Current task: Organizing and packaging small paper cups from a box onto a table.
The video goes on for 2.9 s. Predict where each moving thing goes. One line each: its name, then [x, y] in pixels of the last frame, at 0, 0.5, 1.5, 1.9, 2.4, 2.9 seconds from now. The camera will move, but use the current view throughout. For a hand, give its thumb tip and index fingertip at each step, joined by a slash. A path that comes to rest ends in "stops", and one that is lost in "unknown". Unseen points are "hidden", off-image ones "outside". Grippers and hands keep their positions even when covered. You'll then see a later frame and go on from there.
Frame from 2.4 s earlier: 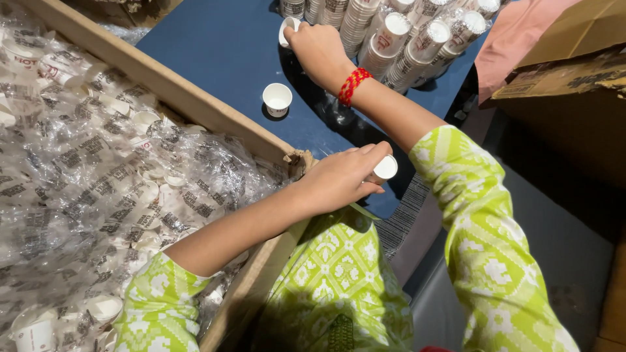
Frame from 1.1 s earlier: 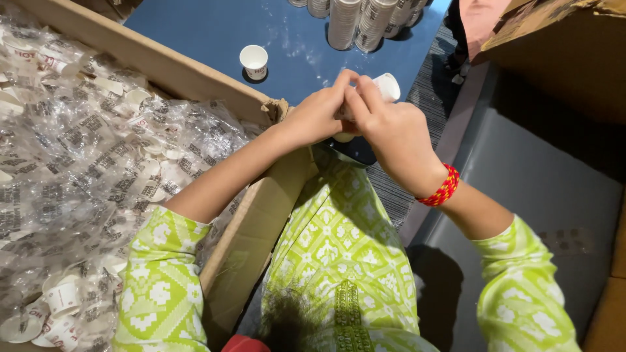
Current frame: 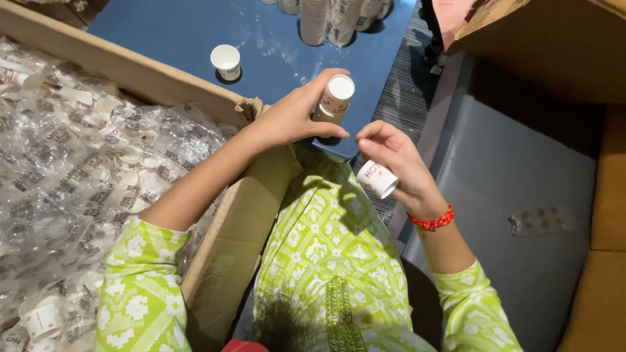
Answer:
small white paper cup: [378, 179] [413, 123] [340, 85] [335, 82] stops
small white paper cup: [226, 62] [226, 62] [226, 62] [228, 54] [234, 42] [265, 22]
left hand: [342, 140]/[345, 71] [340, 118]/[351, 69] [314, 112]/[330, 66] [232, 51]/[229, 43] [259, 67]/[228, 56] [289, 34]/[270, 28]
right hand: [369, 142]/[364, 139] [439, 118]/[427, 106] [319, 101]/[341, 83] [309, 112]/[337, 87] [310, 115]/[337, 88] [309, 114]/[334, 92]

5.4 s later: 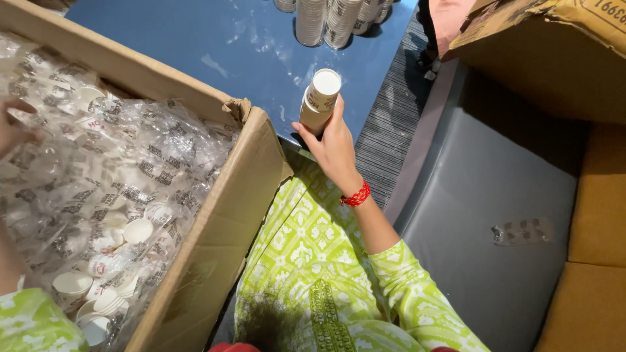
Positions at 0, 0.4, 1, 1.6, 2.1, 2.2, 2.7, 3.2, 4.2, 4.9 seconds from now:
tall stack of paper cups: [319, 103] [320, 102] [320, 102] [320, 102] [320, 102] [320, 102] [320, 102] [320, 102] [306, 114] [310, 147]
clear printed plastic sleeve: hidden [163, 68] [321, 221] [329, 239] [335, 229] [316, 221] [323, 212] [328, 193] [306, 76] [308, 157]
left hand: [39, 129]/[32, 111] [67, 99]/[73, 69] [329, 148]/[346, 123] [335, 177]/[349, 147] [327, 157]/[321, 154] [324, 153]/[320, 149] [312, 157]/[309, 156] [305, 115]/[300, 116] [275, 117]/[287, 101] [311, 99]/[313, 94]
right hand: [295, 124]/[332, 87] [344, 131]/[371, 93] [379, 163]/[344, 158] [349, 158]/[351, 152] [356, 151]/[353, 150] [350, 156]/[347, 141] [335, 158]/[334, 156] [335, 129]/[332, 133] [328, 114]/[327, 118] [338, 116]/[336, 117]

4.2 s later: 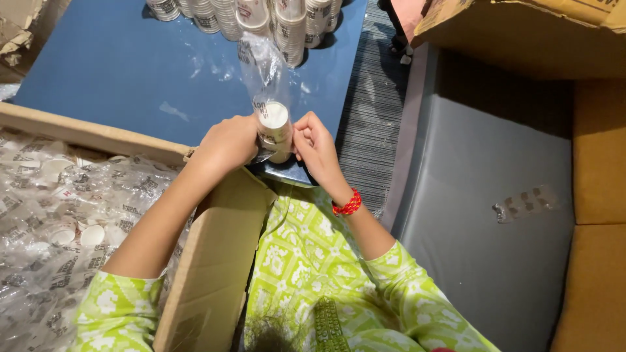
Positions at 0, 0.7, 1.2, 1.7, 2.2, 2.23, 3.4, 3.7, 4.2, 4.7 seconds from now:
tall stack of paper cups: [276, 133] [287, 165] [267, 201] [251, 218] [303, 157] [306, 159] [306, 203] [286, 189] [266, 197] [303, 221]
clear printed plastic sleeve: [266, 98] [286, 176] [263, 210] [251, 222] [307, 159] [309, 160] [303, 203] [286, 185] [263, 199] [300, 225]
left hand: [246, 143]/[255, 125] [276, 119]/[276, 114] [299, 155]/[299, 139] [295, 159]/[298, 146] [312, 176]/[307, 121] [310, 181]/[308, 129] [302, 200]/[324, 148] [306, 168]/[310, 140] [304, 177]/[297, 152] [292, 189]/[309, 159]
right hand: [295, 130]/[296, 133] [307, 129]/[305, 130] [296, 189]/[293, 174] [287, 210]/[282, 193] [336, 155]/[330, 154] [339, 154]/[334, 152] [318, 179]/[310, 176] [319, 164]/[331, 149] [300, 181]/[304, 175] [320, 179]/[314, 159]

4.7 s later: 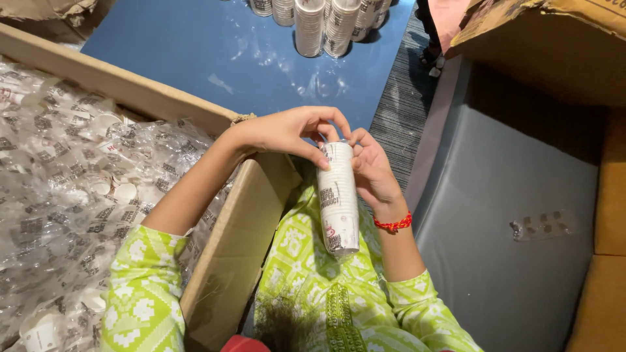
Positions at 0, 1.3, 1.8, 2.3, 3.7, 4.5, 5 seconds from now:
tall stack of paper cups: [337, 196] [338, 36] [348, 31] stops
clear printed plastic sleeve: [337, 198] [338, 36] [348, 31] stops
left hand: [327, 166]/[346, 140] [325, 131]/[306, 83] [179, 55]/[169, 45] [92, 181]/[67, 172] [35, 123]/[35, 111] [141, 181]/[129, 124] [71, 222]/[63, 204]
right hand: [354, 161]/[349, 142] [320, 59]/[346, 42] [328, 80]/[366, 43] [333, 126]/[332, 107] [341, 123]/[339, 105] [340, 124]/[338, 107] [336, 122]/[334, 105]

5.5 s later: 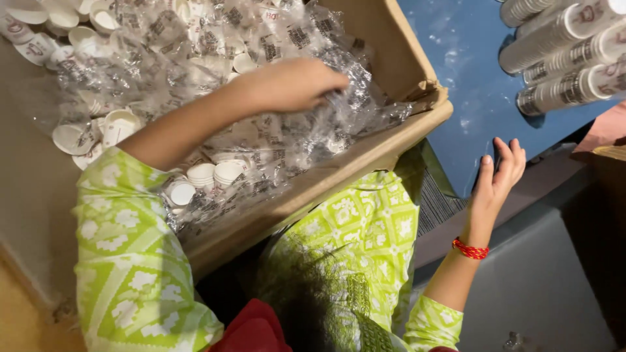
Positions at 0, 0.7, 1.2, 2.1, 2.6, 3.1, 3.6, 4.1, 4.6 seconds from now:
short stack of paper cups: hidden hidden hidden hidden hidden hidden hidden [354, 76] [473, 218]
crumpled clear plastic wrapper: hidden hidden hidden hidden hidden hidden [268, 22] [406, 84] [578, 215]
left hand: [324, 107]/[331, 100] [348, 142]/[361, 127] [250, 112]/[237, 117] [264, 103]/[271, 82] [266, 92]/[261, 85] [277, 97]/[278, 55] [278, 69]/[272, 72] [359, 101]/[361, 32] [452, 253]/[522, 198]
right hand: [487, 160]/[495, 144] [490, 156]/[498, 141] [483, 159]/[490, 144] [496, 166]/[506, 150] [497, 168]/[509, 152] [498, 169]/[510, 153] [502, 173]/[513, 157] [504, 181]/[518, 171] [499, 254]/[535, 220]

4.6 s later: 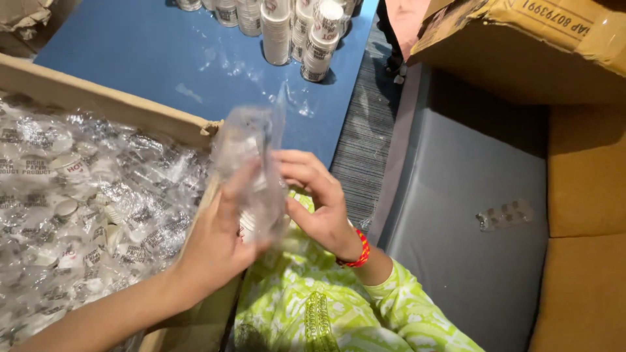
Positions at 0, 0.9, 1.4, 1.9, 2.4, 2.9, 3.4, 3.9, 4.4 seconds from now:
short stack of paper cups: [250, 200] [148, 204] [174, 205] [274, 177] [271, 152] [309, 140] [304, 116] [302, 129] [302, 135]
small white paper cup: hidden [124, 181] [174, 153] [313, 125] [304, 135] hidden hidden hidden hidden
crumpled clear plastic wrapper: [249, 161] [18, 138] hidden hidden hidden hidden hidden hidden hidden
left hand: [276, 228]/[252, 167] [161, 217]/[72, 185] [198, 210]/[127, 143] [288, 186]/[276, 149] [254, 134]/[263, 141] [269, 141]/[264, 129] [255, 132]/[256, 127] [247, 130]/[253, 126] [77, 163]/[89, 162]
right hand: [283, 207]/[277, 169] [142, 224]/[123, 200] [183, 200]/[185, 181] [300, 138]/[321, 107] [265, 188]/[280, 149] [288, 151]/[339, 120] [291, 127]/[317, 84] [290, 139]/[305, 107] [285, 151]/[328, 108]

